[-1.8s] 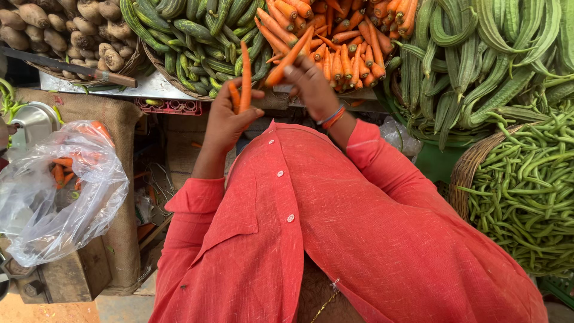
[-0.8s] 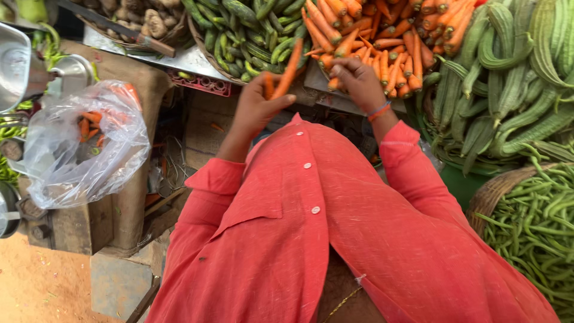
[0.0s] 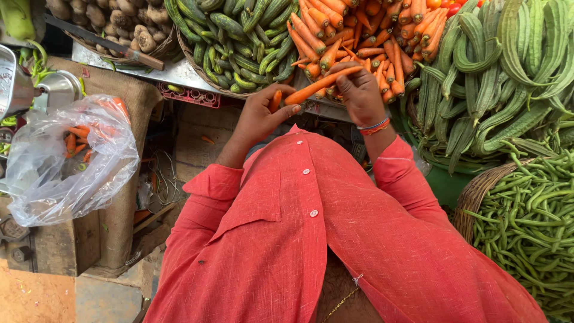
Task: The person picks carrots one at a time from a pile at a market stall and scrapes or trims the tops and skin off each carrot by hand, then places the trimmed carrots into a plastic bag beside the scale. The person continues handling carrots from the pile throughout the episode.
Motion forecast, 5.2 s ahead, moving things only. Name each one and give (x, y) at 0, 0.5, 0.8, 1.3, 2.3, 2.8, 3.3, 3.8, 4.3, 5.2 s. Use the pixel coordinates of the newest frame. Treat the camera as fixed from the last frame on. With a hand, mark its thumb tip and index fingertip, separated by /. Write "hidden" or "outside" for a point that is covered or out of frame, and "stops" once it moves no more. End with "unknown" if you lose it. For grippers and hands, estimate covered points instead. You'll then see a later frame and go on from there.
long slender carrot: (321, 84) (348, 87) (352, 88) (353, 88) (356, 85) (351, 82) (342, 85) (319, 78) (350, 113) (340, 85)
short small carrot: (275, 100) (296, 104) (298, 101) (303, 104) (301, 104) (293, 99) (288, 97) (257, 93) (321, 128) (266, 95)
left hand: (298, 110)/(292, 92) (319, 115)/(314, 99) (321, 113)/(319, 99) (326, 118)/(319, 97) (324, 118)/(319, 93) (317, 102)/(316, 85) (313, 96)/(311, 84) (281, 81)/(278, 72) (331, 122)/(342, 112) (287, 85)/(294, 78)
right hand: (342, 75)/(338, 68) (331, 98)/(322, 95) (331, 108)/(330, 98) (329, 106)/(322, 100) (329, 110)/(324, 98) (331, 104)/(324, 95) (334, 103)/(328, 92) (369, 93)/(360, 81) (326, 113)/(341, 107) (373, 100)/(382, 86)

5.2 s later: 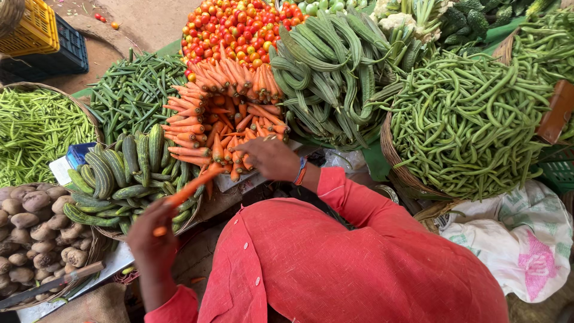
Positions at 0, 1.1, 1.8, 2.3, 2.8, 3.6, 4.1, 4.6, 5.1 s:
long slender carrot: (193, 187) (209, 188) (234, 173) (283, 118) (264, 126) (238, 136) hidden hidden hidden
short small carrot: (160, 231) (156, 223) (193, 200) (174, 228) (181, 227) (211, 192) (213, 196) (216, 176) (220, 178)
left hand: (173, 210)/(170, 203) (176, 206)/(170, 198) (213, 193)/(212, 190) (178, 208)/(177, 210) (184, 214)/(182, 207) (202, 188)/(202, 178) (211, 207)/(188, 188) (203, 193)/(195, 178) (189, 198)/(190, 187)
right hand: (244, 165)/(241, 152) (251, 178)/(248, 178) (231, 184)/(223, 177) (276, 137)/(278, 128) (261, 135)/(267, 129) (229, 189)/(225, 194) (225, 200)/(225, 187) (232, 182)/(232, 173) (249, 137)/(251, 135)

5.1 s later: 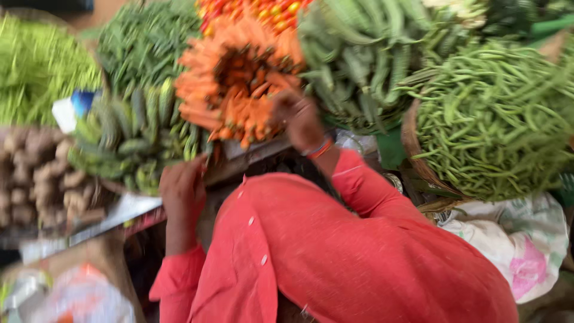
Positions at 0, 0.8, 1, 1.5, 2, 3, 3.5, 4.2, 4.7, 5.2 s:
short small carrot: (240, 148) (247, 151) (249, 158) (280, 99) (282, 97) hidden hidden hidden hidden hidden
left hand: (205, 164)/(208, 153) (240, 171)/(229, 154) (239, 165)/(235, 147) (214, 179)/(208, 175) (202, 197)/(208, 185) (120, 280)/(108, 257) outside outside outside outside
right hand: (274, 109)/(276, 106) (261, 160)/(262, 145) (263, 161)/(264, 147) (279, 104)/(286, 98) (281, 103)/(284, 107) outside (117, 258)/(98, 239) outside outside outside

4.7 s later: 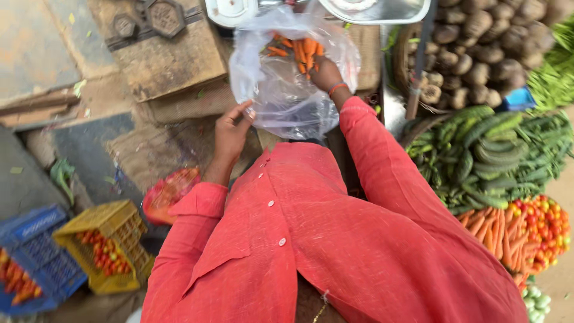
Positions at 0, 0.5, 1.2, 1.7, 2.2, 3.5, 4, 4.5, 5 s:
small tapered carrot: hidden hidden hidden (288, 42) (253, 46) (363, 262) outside outside outside
medium pointed carrot: hidden hidden hidden (277, 70) (242, 85) (321, 230) (362, 276) (412, 290) (457, 306)
bunch of thick and thin carrots: (305, 51) (299, 51) (291, 45) (286, 58) (264, 60) (345, 199) (374, 249) (419, 264) (458, 271)
left hand: (254, 117)/(251, 105) (248, 105)/(247, 98) (235, 97)/(237, 92) (227, 96)/(232, 89) (245, 85)/(245, 57) (342, 236)/(363, 209) (382, 287)/(399, 267) (431, 306)/(451, 286) outside/(504, 300)
right hand: (298, 62)/(304, 54) (277, 36)/(293, 24) (264, 31)/(279, 7) (272, 59)/(264, 35) (246, 80)/(243, 38) (352, 260)/(370, 245) (394, 321)/(405, 321) outside outside

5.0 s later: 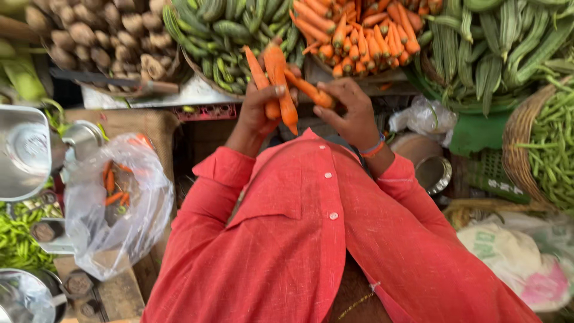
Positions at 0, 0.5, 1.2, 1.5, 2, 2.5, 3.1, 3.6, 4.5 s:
small tapered carrot: (309, 90) (373, 56) (431, 33) (433, 24) (422, 31) hidden hidden hidden hidden
medium pointed carrot: (272, 108) (331, 80) (333, 95) (338, 100) (339, 102) (377, 71) (377, 70) (389, 69) (388, 77)
bunch of thick and thin carrots: (272, 79) (327, 49) (326, 74) (330, 77) (327, 76) (352, 65) (311, 81) (355, 80) (347, 86)
left hand: (281, 89)/(278, 39) (344, 58)/(322, 9) (339, 73)/(313, 50) (345, 77)/(318, 52) (346, 80)/(315, 53) (379, 68)/(339, 30) (337, 83)/(294, 47) (381, 98)/(355, 52) (371, 100)/(349, 57)
right hand: (317, 110)/(321, 85) (394, 67)/(392, 61) (436, 24)/(436, 24) (437, 18)/(443, 10) (416, 40)/(412, 33) (379, 89)/(372, 61) (406, 62)/(383, 66) (381, 85)/(376, 68) (419, 52)/(412, 51)

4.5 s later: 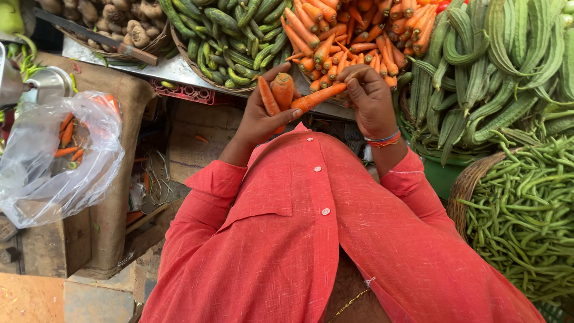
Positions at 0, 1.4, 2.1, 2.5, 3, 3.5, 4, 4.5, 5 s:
medium pointed carrot: (319, 96) (295, 77) (264, 69) (254, 80) (244, 80) (236, 67) (242, 68) (244, 78) (262, 93)
bunch of thick and thin carrots: (277, 94) (252, 78) (222, 72) (209, 70) (196, 63) (186, 46) (194, 47) (197, 56) (218, 73)
left hand: (298, 114)/(286, 66) (267, 83)/(255, 46) (235, 74)/(227, 40) (227, 79)/(216, 36) (220, 88)/(203, 29) (214, 72)/(188, 9) (221, 74)/(201, 10) (220, 82)/(207, 19) (234, 92)/(231, 37)
right hand: (352, 79)/(347, 78) (325, 88)/(328, 88) (315, 96)/(322, 86) (292, 86)/(295, 83) (267, 90)/(274, 86) (269, 83)/(273, 74) (264, 83)/(272, 74) (268, 93)/(275, 87) (240, 102)/(242, 86)

